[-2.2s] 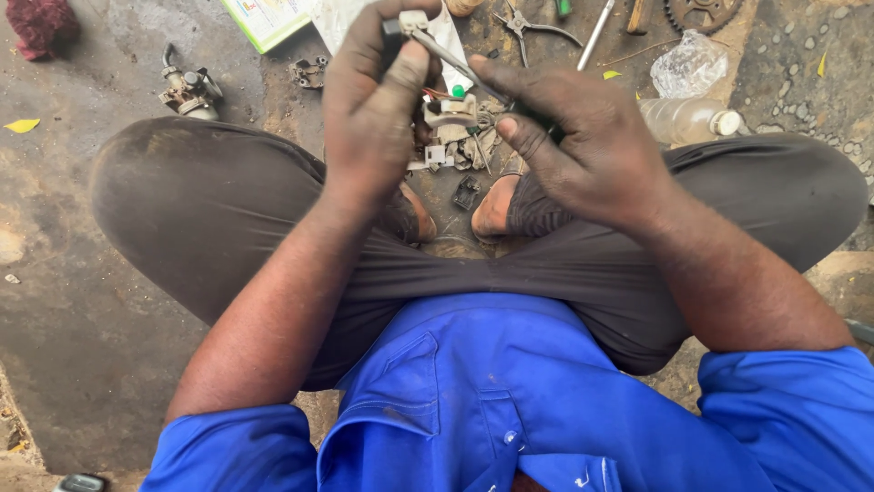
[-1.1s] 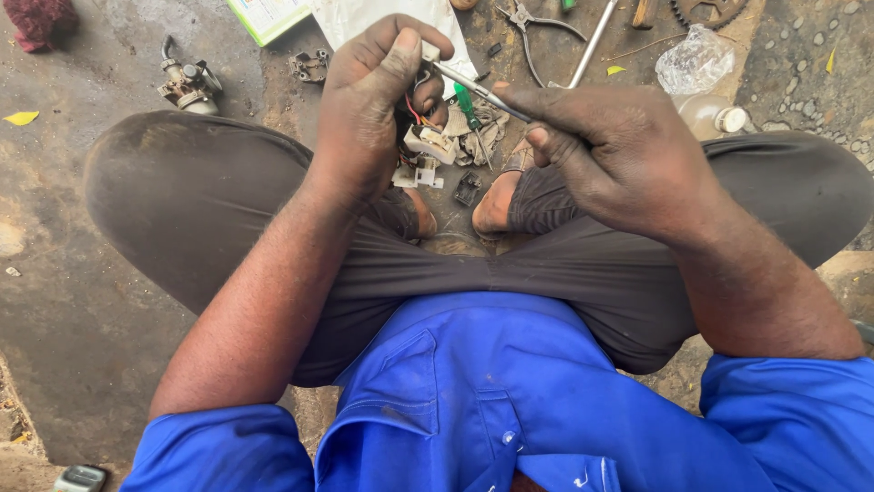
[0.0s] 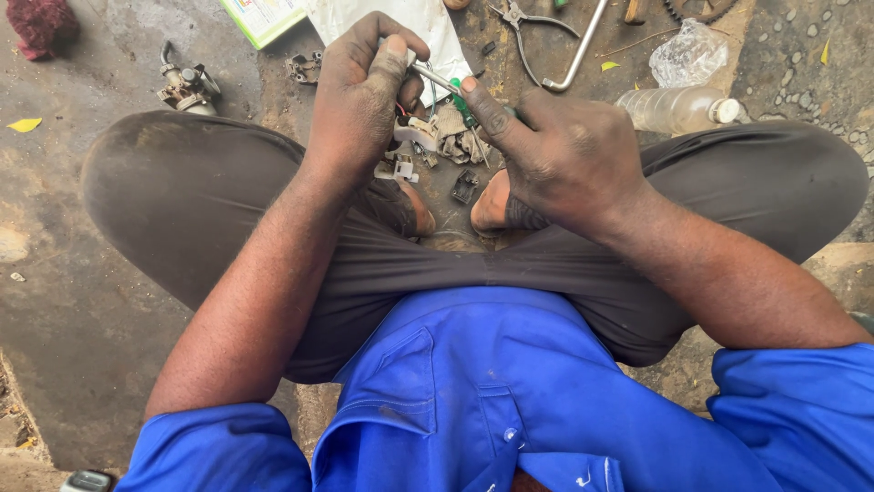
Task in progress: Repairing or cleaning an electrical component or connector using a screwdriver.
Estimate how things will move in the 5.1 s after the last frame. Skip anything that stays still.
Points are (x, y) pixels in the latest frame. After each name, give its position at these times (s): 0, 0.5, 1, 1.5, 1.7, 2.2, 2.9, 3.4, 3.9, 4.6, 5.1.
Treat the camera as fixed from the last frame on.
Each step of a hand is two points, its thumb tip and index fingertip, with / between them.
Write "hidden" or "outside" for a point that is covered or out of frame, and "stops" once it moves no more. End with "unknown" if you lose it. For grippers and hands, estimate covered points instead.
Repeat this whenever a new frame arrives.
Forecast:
large green-handled flat screwdriver: (500, 111) (495, 116) (483, 118) (479, 108) (485, 99) (543, 91) (545, 96) (553, 80) (558, 81) (544, 83) (741, 67)
wiring harness with white connectors: (404, 137) (396, 139) (401, 142) (397, 138) (400, 127) (443, 164) (441, 188) (420, 180) (412, 194) stops
small white square switch housing: (410, 57) (406, 57) (412, 59) (413, 54) (419, 40) (481, 102) (499, 129) (508, 118) (510, 113) (497, 113) (479, 103)
small black and white switch insert: hidden hidden hidden hidden hidden hidden (491, 106) (501, 95) (505, 93) (492, 90) (481, 78)
left hand: (400, 38)/(421, 54) (399, 35)/(416, 56) (403, 37)/(422, 57) (406, 32)/(421, 55) (403, 19)/(429, 39) (469, 71)/(497, 76) (487, 110)/(506, 79) (458, 72)/(445, 132) (448, 71)/(464, 127) (471, 99)/(499, 107) (455, 85)/(495, 106)
right hand: (506, 132)/(462, 84) (498, 133)/(456, 87) (487, 139)/(463, 92) (484, 130)/(438, 70) (486, 116)/(452, 58) (495, 128)/(501, 74) (510, 150)/(498, 91) (520, 144)/(508, 80) (521, 145)/(508, 77) (501, 145)/(503, 79) (760, 21)/outside

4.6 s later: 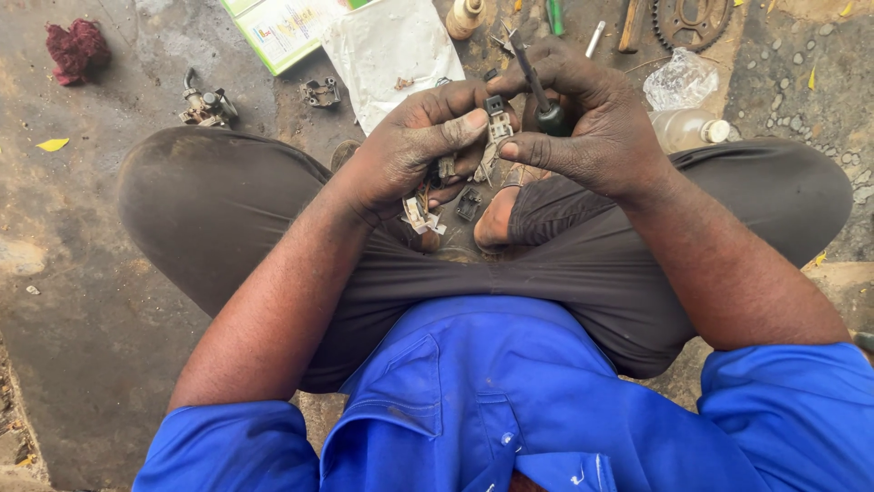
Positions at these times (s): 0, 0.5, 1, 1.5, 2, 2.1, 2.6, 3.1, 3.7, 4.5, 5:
large green-handled flat screwdriver: (542, 101) (716, 86) (666, 122) (573, 123) (570, 131) (570, 131) (575, 120) (566, 105) (570, 110) (581, 108) (632, 51)
small white square switch housing: (500, 127) (483, 118) (484, 130) (488, 153) (493, 157) (493, 157) (494, 151) (501, 151) (505, 163) stops
small black and white switch insert: (496, 107) (485, 96) (494, 109) (503, 137) (508, 141) (508, 141) (503, 130) (502, 127) (510, 144) (517, 148) (553, 107)
left hand: (476, 114)/(502, 123) (463, 100)/(498, 121) (465, 106)/(485, 137) (473, 122)/(487, 170) (477, 128)/(490, 173) (478, 129)/(488, 172) (477, 126)/(492, 166) (482, 131)/(488, 165) (489, 145)/(491, 178) (492, 143)/(508, 171) (490, 151)/(514, 173)
right hand: (503, 157)/(505, 98) (730, 46)/(676, 7) (613, 136)/(637, 87) (522, 156)/(534, 106) (523, 156)/(523, 117) (523, 155)/(523, 119) (524, 147)/(534, 101) (520, 134)/(531, 94) (526, 150)/(541, 108) (537, 146)/(552, 107) (590, 82)/(604, 37)

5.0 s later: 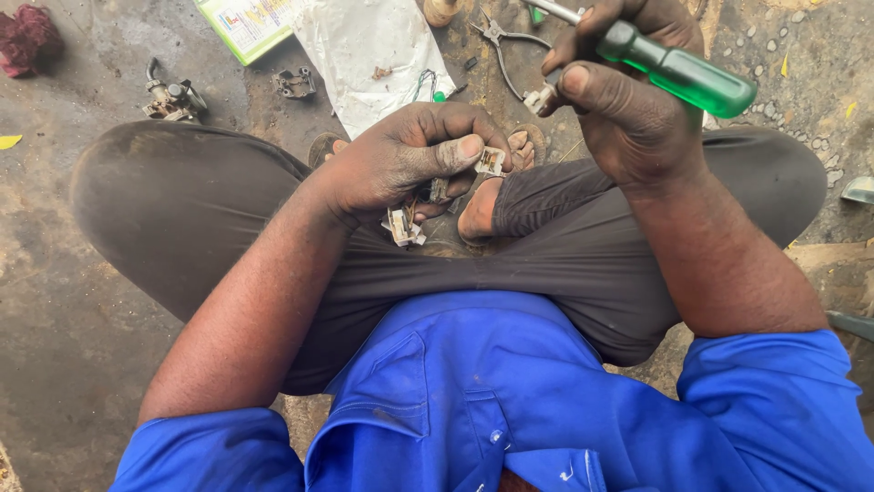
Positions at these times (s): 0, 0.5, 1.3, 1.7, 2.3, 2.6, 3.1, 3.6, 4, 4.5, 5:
large green-handled flat screwdriver: (617, 41) hidden hidden (414, 46) (497, 72) (644, 117) (623, 123) (609, 136) (630, 113) (650, 66) (611, 51)
wiring harness with white connectors: (410, 212) (421, 179) (382, 140) (388, 126) (426, 151) (436, 155) (441, 157) (439, 159) (440, 158) (439, 155) (435, 148)
small white square switch housing: (490, 161) (489, 102) (394, 57) (426, 38) (490, 69) (493, 65) (497, 60) (497, 62) (500, 63) (495, 62) (482, 49)
small black and white switch insert: (541, 100) (497, 47) hidden hidden (428, 11) (428, 11) (428, 11) (428, 11) (428, 11) (428, 11) hidden
left hand: (475, 146)/(500, 168) (483, 86)/(486, 108) (389, 58)/(374, 66) (418, 32)/(428, 41) (471, 58)/(505, 70) (471, 55)/(510, 60) (479, 58)/(509, 50) (477, 61)/(510, 50) (481, 62)/(510, 50) (480, 65)/(505, 49) (464, 53)/(491, 33)
right hand: (575, 73)/(589, 27) (538, 32)/(523, 34) unknown

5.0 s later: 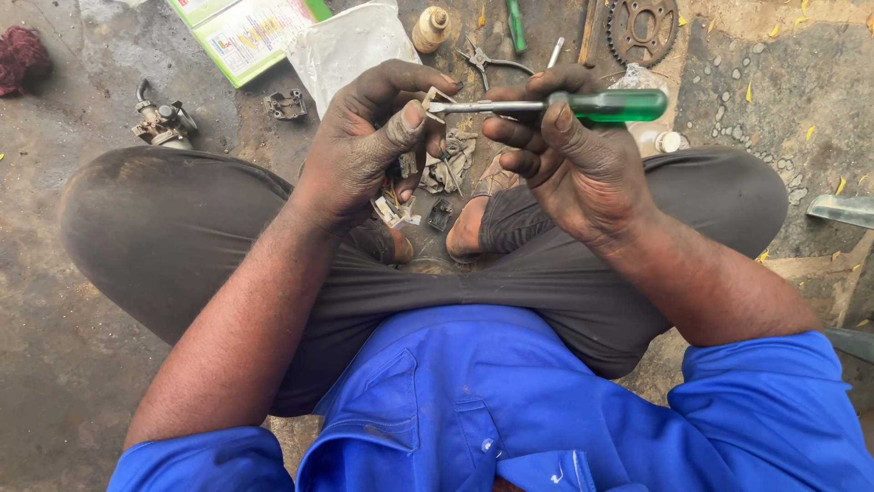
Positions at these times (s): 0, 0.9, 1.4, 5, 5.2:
large green-handled flat screwdriver: (557, 105) (601, 107) (600, 101) (482, 100) hidden
wiring harness with white connectors: (396, 194) (415, 202) hidden (382, 43) (382, 43)
small white square switch housing: (437, 104) (451, 103) (456, 112) hidden (430, 32)
left hand: (419, 109)/(447, 88) (458, 124)/(443, 86) (462, 130)/(444, 98) (394, 18)/(395, 23) (426, 50)/(429, 15)
right hand: (562, 112)/(544, 91) (572, 116)/(581, 89) (580, 109)/(582, 83) (485, 105)/(481, 100) (462, 103)/(471, 93)

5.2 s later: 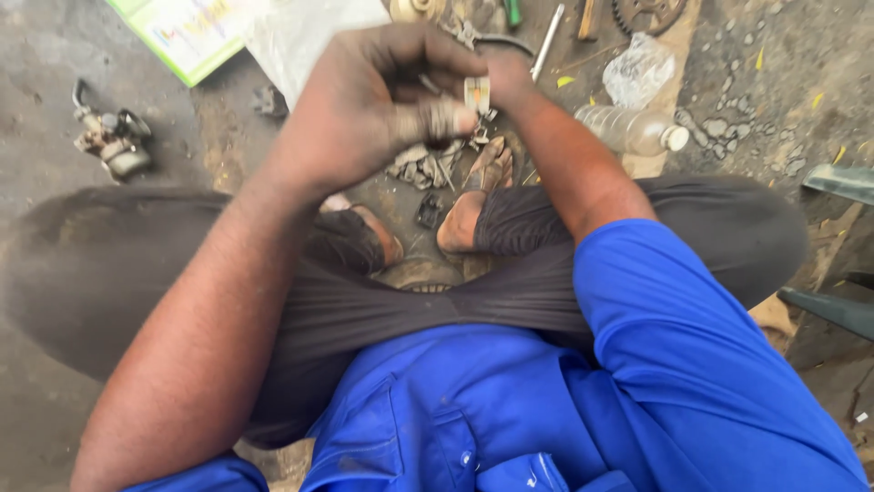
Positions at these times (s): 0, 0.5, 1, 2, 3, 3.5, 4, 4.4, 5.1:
large green-handled flat screwdriver: hidden hidden hidden hidden hidden hidden (714, 320) (672, 285) (661, 263)
small white square switch housing: (477, 93) (466, 90) (471, 81) (472, 53) (482, 102) (489, 137) (528, 155) (520, 160) (512, 150)
left hand: (472, 118)/(474, 69) (461, 115)/(469, 67) (468, 102)/(463, 58) (467, 79)/(455, 61) (439, 61)/(435, 58) (479, 170)/(475, 100) (524, 188)/(512, 145) (530, 199)/(540, 140) (533, 183)/(511, 131)
right hand: (468, 81)/(478, 68) (480, 81)/(484, 85) unknown

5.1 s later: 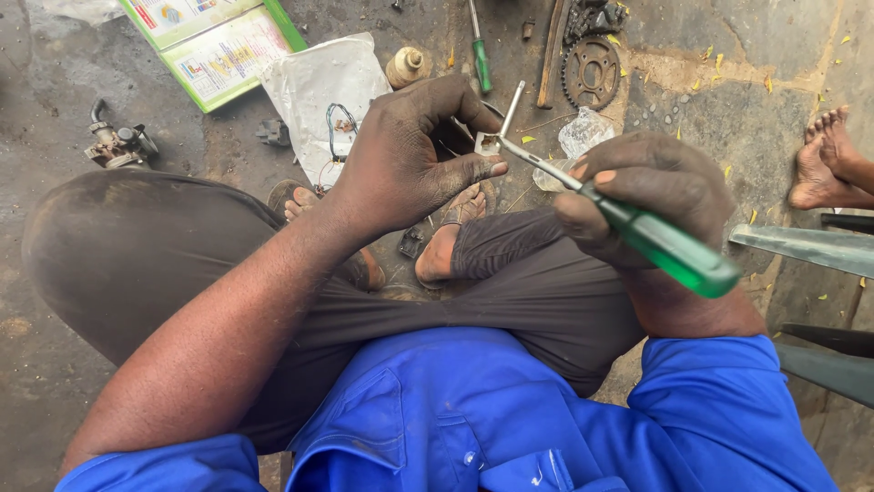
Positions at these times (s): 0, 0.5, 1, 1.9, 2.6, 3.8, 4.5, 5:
large green-handled flat screwdriver: (604, 205) (634, 142) (622, 176) (606, 194) (646, 141) (570, 121) (684, 101) (634, 89)
small white square switch housing: (488, 145) (484, 137) (488, 137) (481, 126) (463, 87) (495, 131) (490, 115) (487, 124)
left hand: (504, 172)/(487, 131) (499, 162)/(485, 124) (497, 163)/(489, 123) (488, 149)/(487, 108) (446, 63)/(472, 103) (478, 117)/(486, 142) (473, 114)/(501, 98) (474, 120)/(501, 105)
right hand: (546, 206)/(610, 182) (630, 144)/(640, 114) (614, 201)/(635, 157) (565, 209)/(591, 189) (645, 142)/(659, 114) (503, 153)/(507, 141) (787, 109)/(739, 72) (739, 68)/(678, 64)

